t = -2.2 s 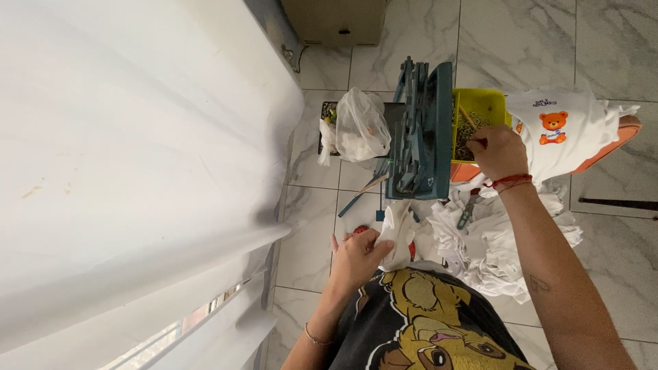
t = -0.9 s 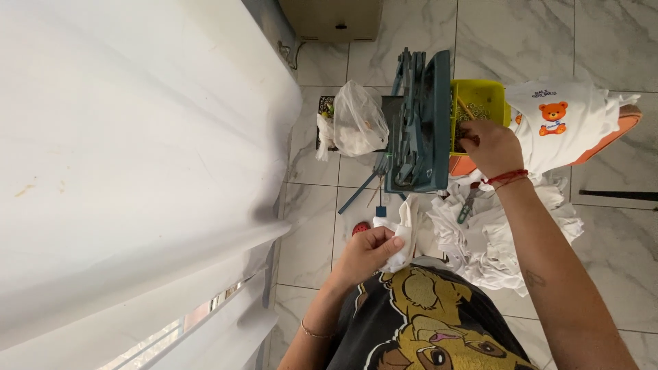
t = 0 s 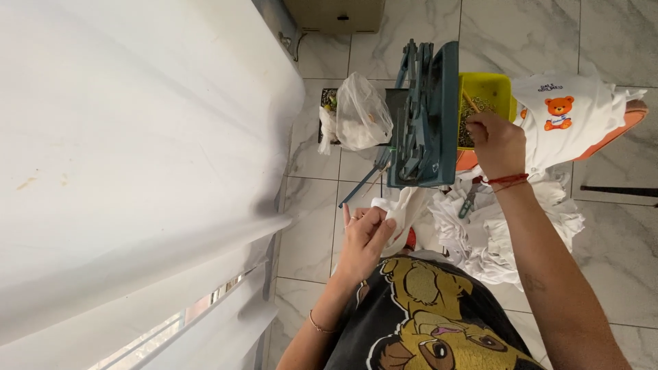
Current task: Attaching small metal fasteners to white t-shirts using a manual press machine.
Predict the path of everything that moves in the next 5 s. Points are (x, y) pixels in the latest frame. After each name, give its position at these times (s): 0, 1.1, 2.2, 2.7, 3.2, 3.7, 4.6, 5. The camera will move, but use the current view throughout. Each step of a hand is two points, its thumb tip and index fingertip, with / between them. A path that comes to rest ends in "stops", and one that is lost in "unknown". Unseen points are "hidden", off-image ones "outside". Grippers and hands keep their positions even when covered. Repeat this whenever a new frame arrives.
small white t-shirt with red print: (401, 216) (394, 225) (385, 185) (390, 201) (386, 201) (414, 224) (410, 218) (408, 215)
left hand: (392, 220)/(386, 234) (394, 209)/(397, 212) (389, 181)/(389, 184) (392, 187)/(390, 188) (378, 202)/(367, 208) (408, 199)/(407, 211) (401, 203)/(400, 207) (406, 213)/(401, 214)
right hand: (472, 124)/(471, 122) (405, 199)/(398, 192) (403, 168)/(411, 184) (406, 171)/(416, 187) (394, 201)/(401, 201) (460, 111)/(457, 109) (412, 165)/(411, 162) (427, 164)/(426, 158)

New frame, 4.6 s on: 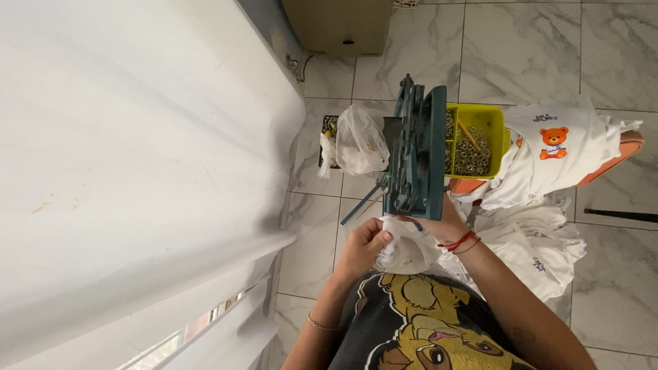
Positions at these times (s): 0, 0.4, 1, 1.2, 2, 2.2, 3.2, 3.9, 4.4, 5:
small white t-shirt with red print: (403, 247) (401, 244) (395, 237) (400, 242) (380, 232) (379, 233) (374, 233) (391, 233) (386, 221) (386, 228)
left hand: (394, 232)/(394, 235) (398, 242)/(395, 242) (389, 234)/(390, 239) (391, 232)/(393, 238) (385, 234)/(389, 244) (384, 235)/(387, 245) (376, 238)/(384, 239) (385, 209)/(386, 211) stops
right hand: (405, 196)/(403, 193) (420, 194)/(419, 188) (463, 157)/(466, 149) (466, 156)/(465, 154) (474, 156)/(474, 151) (479, 160)/(479, 157) (380, 208)/(392, 192) (399, 208)/(406, 204) (399, 206)/(406, 213) (396, 205)/(403, 207)

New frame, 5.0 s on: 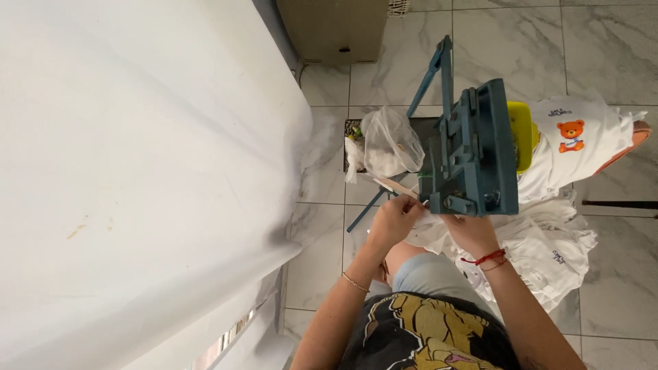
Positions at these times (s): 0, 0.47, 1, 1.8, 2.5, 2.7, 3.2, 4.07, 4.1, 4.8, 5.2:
small white t-shirt with red print: (426, 228) (432, 233) (438, 244) (456, 261) (461, 257) (464, 259) (477, 261) (459, 264) (462, 262) (399, 275) (405, 308)
left hand: (420, 207)/(419, 211) (423, 212)/(420, 219) (417, 221)/(418, 227) (446, 245)/(442, 247) (462, 253)/(463, 252) (461, 257)/(460, 256) (470, 269)/(464, 254) (439, 273)/(453, 266) (432, 270)/(448, 266) (349, 253)/(339, 247) (379, 258)/(384, 241)
right hand: (435, 204)/(441, 206) (425, 251)/(441, 236) (434, 266)/(429, 245) (470, 264)/(442, 261) (461, 251)/(454, 239) (463, 252)/(457, 247) (481, 251)/(480, 250) (492, 273)/(476, 256) (501, 270)/(480, 257) (443, 340)/(435, 326) outside/(362, 355)

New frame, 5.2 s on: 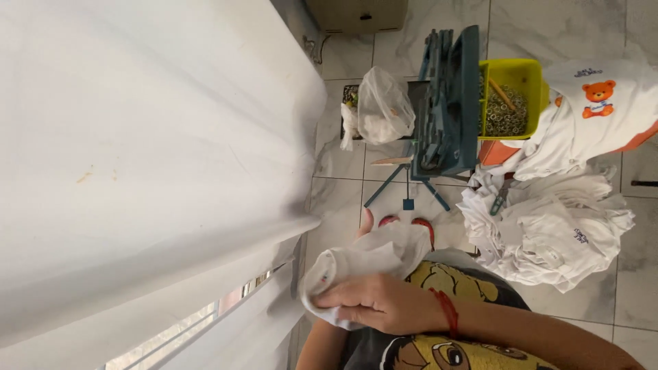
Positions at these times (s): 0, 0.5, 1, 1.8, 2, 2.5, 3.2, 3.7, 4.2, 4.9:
small white t-shirt with red print: (365, 265) (375, 250) (415, 227) (455, 216) (453, 214) (460, 220) (420, 222) (422, 219) (421, 221) (432, 221)
left hand: (349, 219)/(360, 205) (329, 199)/(394, 197) (379, 245)/(373, 235) (393, 225)/(383, 237) (425, 244)/(436, 209) (410, 217)/(424, 200) (431, 227)/(431, 216) (433, 224)/(433, 213) (433, 219)/(430, 208) (437, 225)/(435, 214)
right hand: (337, 316)/(312, 300) (426, 248)/(419, 189) (424, 214)/(429, 228) (491, 189)/(478, 188) (473, 192)/(451, 190) (491, 230)/(472, 207) (466, 115)/(464, 119) (448, 154)/(454, 160) (430, 178)/(428, 168) (501, 112)/(498, 113)

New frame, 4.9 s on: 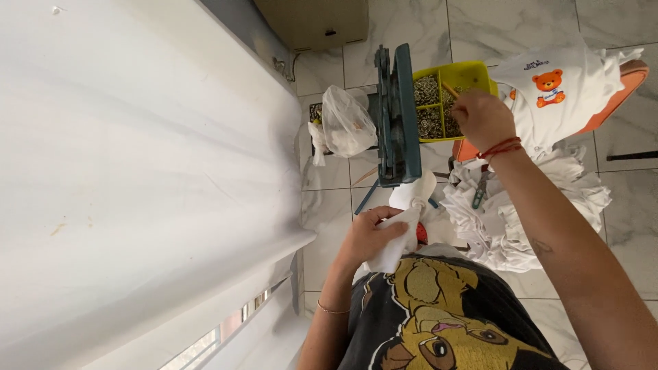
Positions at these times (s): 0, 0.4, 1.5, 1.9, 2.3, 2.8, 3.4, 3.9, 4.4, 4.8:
small white t-shirt with red print: (403, 224) (403, 224) (388, 229) (407, 231) (410, 236) (399, 227) (396, 199) (393, 196) (400, 204) (400, 199)
left hand: (408, 228)/(407, 216) (408, 228)/(407, 217) (397, 224)/(399, 214) (396, 254)/(390, 237) (410, 257)/(397, 244) (392, 224)/(392, 217) (379, 178)/(382, 181) (378, 182)/(378, 186) (383, 186)/(381, 191) (393, 190)/(383, 205)
right hand: (458, 111)/(457, 112) (459, 113)/(459, 110) (402, 185)/(409, 168) (423, 216)/(425, 220) (409, 239)/(412, 237) (403, 211)/(405, 211) (390, 169)/(403, 173) (385, 160)/(397, 165) (387, 158)/(401, 162) (404, 187)/(424, 199)

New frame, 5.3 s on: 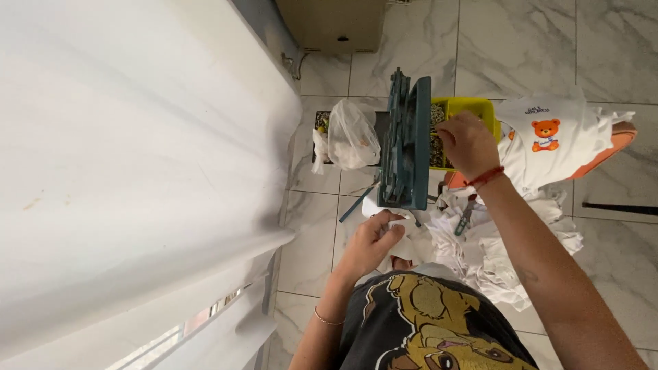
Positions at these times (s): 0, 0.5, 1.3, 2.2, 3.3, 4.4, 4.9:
small white t-shirt with red print: (401, 232) (384, 232) (380, 231) (380, 226) (377, 226) (370, 230) (367, 240)
left hand: (401, 234)/(403, 225) (383, 239)/(387, 234) (380, 234)/(386, 230) (380, 233)/(385, 231) (378, 232)/(383, 230) (370, 232)/(374, 231) (351, 232)/(353, 237)
right hand: (440, 129)/(438, 131) (431, 142)/(436, 149) (410, 199)/(411, 210) (452, 142)/(452, 136) (462, 139)/(458, 132) (387, 201)/(392, 187) (402, 229)/(399, 219)

